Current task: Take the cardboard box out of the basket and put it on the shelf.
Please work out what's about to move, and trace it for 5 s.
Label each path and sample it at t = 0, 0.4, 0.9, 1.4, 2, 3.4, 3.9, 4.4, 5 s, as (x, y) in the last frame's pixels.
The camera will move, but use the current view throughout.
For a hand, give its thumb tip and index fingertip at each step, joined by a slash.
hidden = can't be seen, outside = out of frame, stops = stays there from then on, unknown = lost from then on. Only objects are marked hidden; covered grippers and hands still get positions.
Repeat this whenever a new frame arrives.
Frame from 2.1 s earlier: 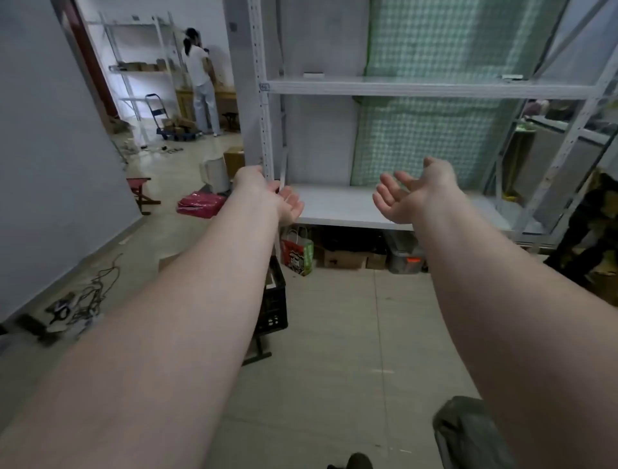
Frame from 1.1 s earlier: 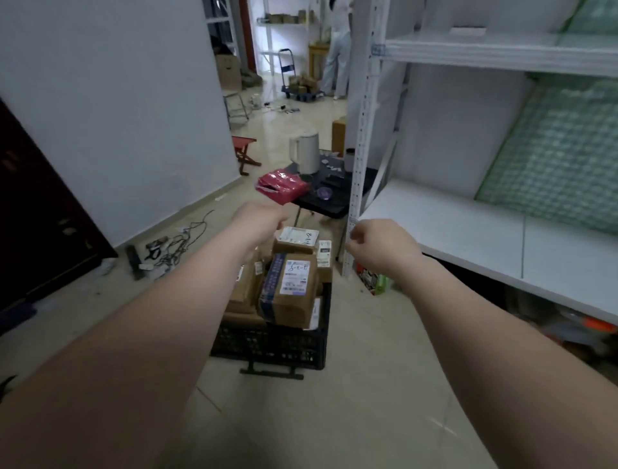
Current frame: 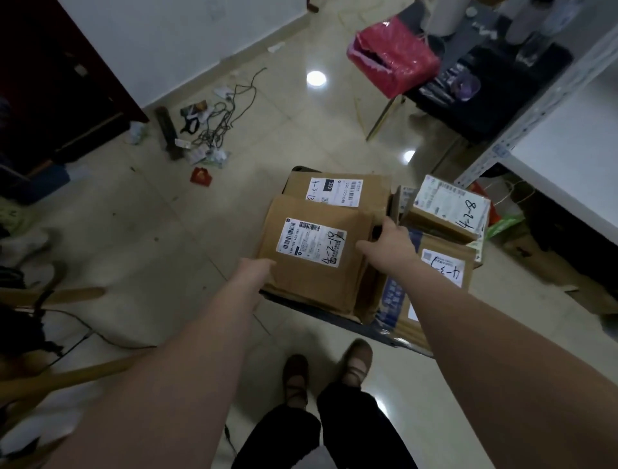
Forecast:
large flat cardboard box marked 4-2-19: (314, 250) (312, 252) (316, 205) (359, 70) outside hidden hidden hidden hidden
left hand: (275, 263)/(262, 264) (273, 259)/(258, 258) (252, 199)/(239, 198) (317, 62)/(305, 60) outside unknown
right hand: (357, 241)/(376, 219) (352, 224)/(368, 213) (368, 175)/(384, 182) (446, 96)/(428, 116) outside unknown

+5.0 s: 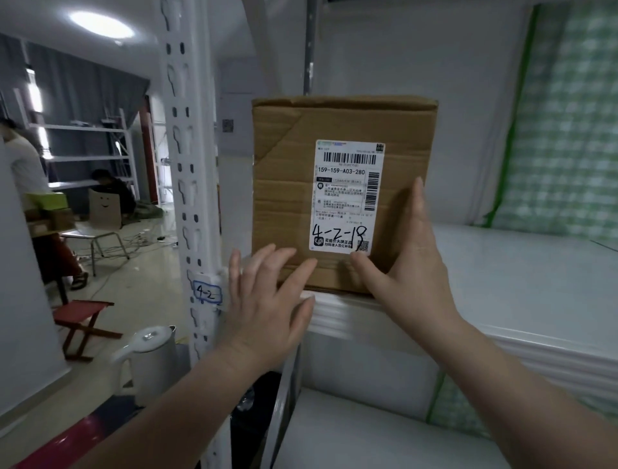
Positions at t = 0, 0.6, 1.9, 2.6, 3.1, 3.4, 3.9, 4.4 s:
large flat cardboard box marked 4-2-19: (340, 193) (298, 190) (309, 270) hidden hidden hidden hidden hidden
left hand: (308, 293)/(307, 256) (272, 310)/(272, 274) outside unknown
right hand: (352, 251)/(420, 174) (265, 323)/(277, 268) outside unknown

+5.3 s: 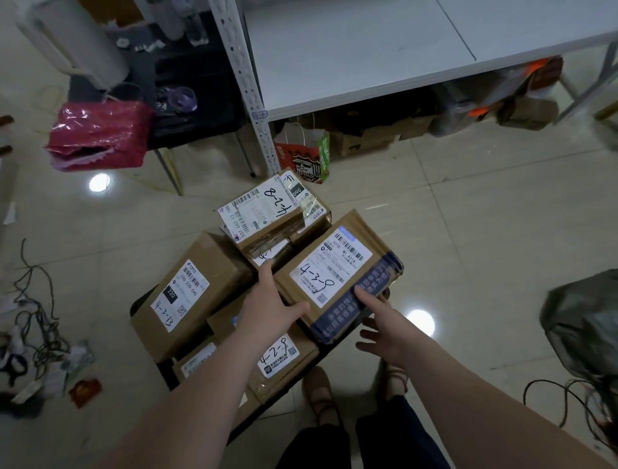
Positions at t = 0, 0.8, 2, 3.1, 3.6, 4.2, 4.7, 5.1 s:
cardboard box with blue tape marked 4-3-9: (338, 276) (399, 198) outside (339, 13) (287, 44) (279, 55) (279, 53) (278, 48)
left hand: (307, 301)/(277, 260) (345, 216)/(332, 228) outside/(605, 8) (311, 49)/(311, 45) (277, 85)/(264, 76) (287, 101)/(262, 101) (308, 107)/(279, 103) (307, 104)/(280, 96)
right hand: (347, 288)/(357, 293) (479, 199)/(414, 207) outside (364, 36)/(351, 21) (310, 76)/(296, 39) (298, 101)/(299, 73) (298, 98)/(300, 72) (295, 89)/(299, 59)

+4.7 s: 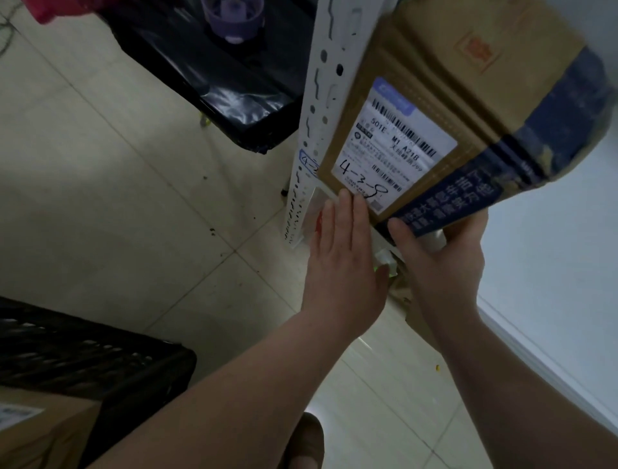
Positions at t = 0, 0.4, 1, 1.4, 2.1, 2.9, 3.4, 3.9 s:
cardboard box with blue tape marked 4-3-9: (459, 116) (470, 103) (458, 110) stops
left hand: (388, 256)/(348, 194) (397, 246)/(370, 180) (364, 246)/(369, 230) (349, 316)/(350, 332) unknown
right hand: (390, 223)/(452, 187) (407, 204)/(480, 165) (422, 215)/(489, 187) (421, 352)/(422, 344) unknown

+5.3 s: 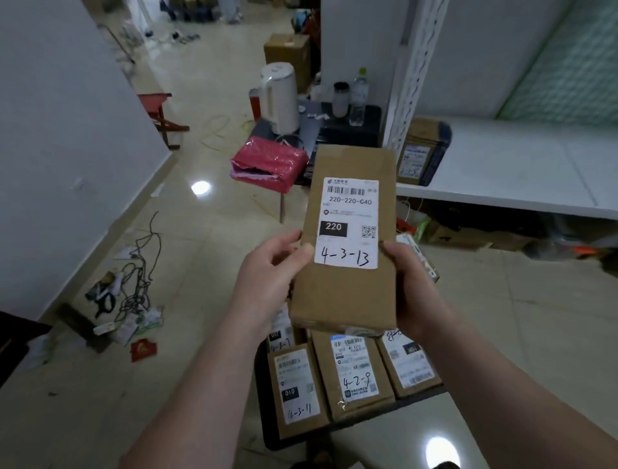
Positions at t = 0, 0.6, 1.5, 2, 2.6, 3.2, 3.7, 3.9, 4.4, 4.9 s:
long cardboard box marked 4-3-13: (348, 237) (483, 188) outside outside (615, 128) (512, 130) (476, 152) stops
left hand: (311, 243)/(307, 226) (449, 227)/(412, 168) outside outside (604, 143)/(569, 136) (453, 176)/(446, 176) (431, 197)/(417, 182) (433, 199)/(419, 183) (435, 199)/(423, 182) (451, 205)/(444, 185)
right hand: (379, 240)/(354, 250) (514, 233)/(484, 194) outside outside (616, 157)/(577, 170) (501, 161)/(504, 145) (464, 185)/(475, 157) (463, 185)/(473, 157) (459, 185)/(468, 158) (460, 185)/(466, 161)

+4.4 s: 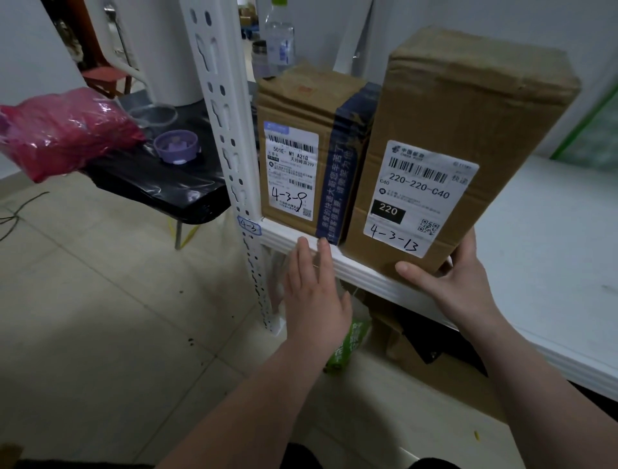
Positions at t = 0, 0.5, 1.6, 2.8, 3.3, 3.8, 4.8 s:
long cardboard box marked 4-3-13: (449, 160) (449, 162) (440, 156) (427, 180) stops
left hand: (349, 284)/(321, 233) (383, 311)/(366, 254) (378, 319)/(372, 258) unknown
right hand: (394, 265)/(450, 202) (399, 266)/(442, 208) (399, 262)/(440, 211) unknown

